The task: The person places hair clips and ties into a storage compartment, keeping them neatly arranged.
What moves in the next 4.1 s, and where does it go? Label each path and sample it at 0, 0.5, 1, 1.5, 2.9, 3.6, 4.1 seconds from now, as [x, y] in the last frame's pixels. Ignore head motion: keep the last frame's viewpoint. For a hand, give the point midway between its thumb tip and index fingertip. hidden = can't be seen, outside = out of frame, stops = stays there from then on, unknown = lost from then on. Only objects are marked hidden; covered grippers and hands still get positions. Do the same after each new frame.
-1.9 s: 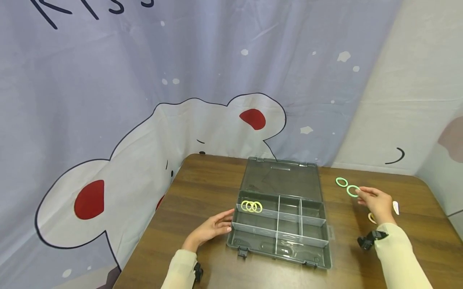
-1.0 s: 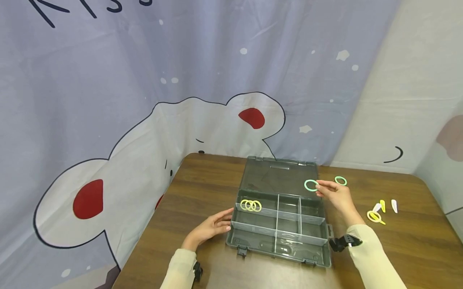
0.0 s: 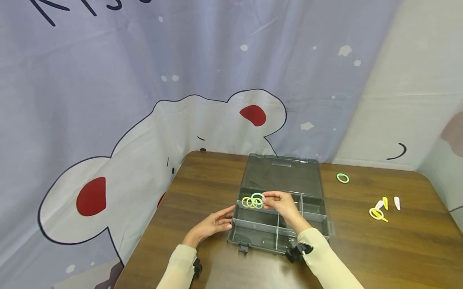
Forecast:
green hair tie: [258, 199] [242, 206] [242, 211] [243, 215] stops
right hand: [260, 197] [244, 204] [243, 209] [244, 213] [244, 212] [279, 174] [330, 150]

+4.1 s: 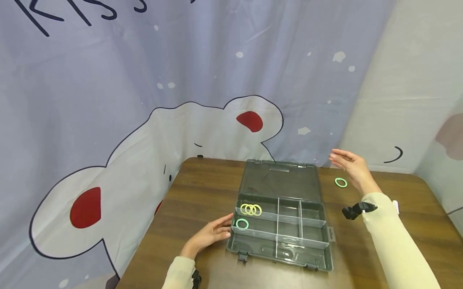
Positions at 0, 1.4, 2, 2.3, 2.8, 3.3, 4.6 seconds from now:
green hair tie: [341, 182] [340, 182] [339, 186] [340, 187] [340, 190] [342, 188] [310, 189]
right hand: [327, 154] [339, 183] [339, 187] [340, 188] [341, 188] [341, 186] [311, 188]

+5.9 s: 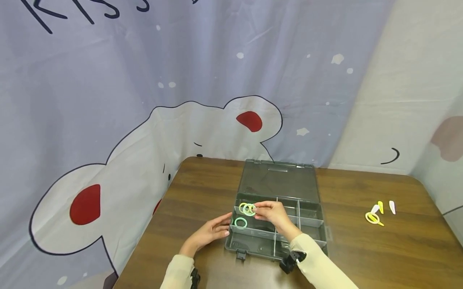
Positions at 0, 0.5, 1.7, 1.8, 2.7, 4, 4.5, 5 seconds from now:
green hair tie: [250, 210] [244, 216] [246, 222] stops
right hand: [252, 207] [246, 214] [247, 221] [247, 222] [261, 206] unknown

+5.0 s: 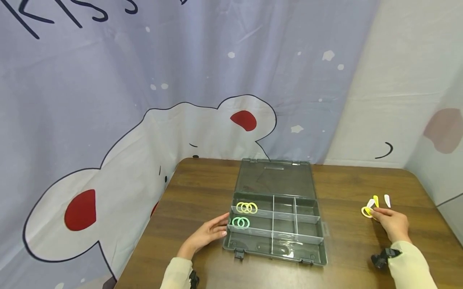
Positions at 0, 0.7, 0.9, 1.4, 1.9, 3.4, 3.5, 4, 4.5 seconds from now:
cream hair tie: [368, 212] [371, 211] [372, 209] [366, 199] [351, 193] [293, 187] [288, 189] [266, 198] [254, 209]
right hand: [367, 211] [367, 210] [368, 207] [364, 197] [351, 191] [294, 186] [289, 187] [266, 196] [255, 207]

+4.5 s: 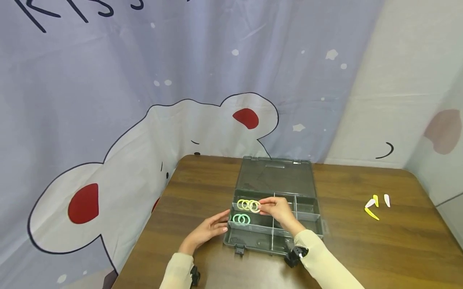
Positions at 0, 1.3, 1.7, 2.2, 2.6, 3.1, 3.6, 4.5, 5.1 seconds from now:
cream hair tie: [255, 206] [252, 218] stops
right hand: [256, 204] [251, 216] [250, 216] [250, 216] [252, 213] [265, 197] [307, 182] [366, 203] [368, 211]

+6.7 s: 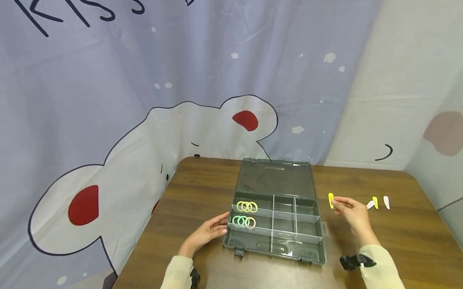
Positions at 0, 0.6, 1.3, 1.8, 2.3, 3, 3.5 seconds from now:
yellow hair clip: [331, 201] [275, 216] [238, 230] [234, 236] stops
right hand: [327, 199] [273, 213] [238, 228] [232, 233] [232, 236] [234, 237] [237, 233]

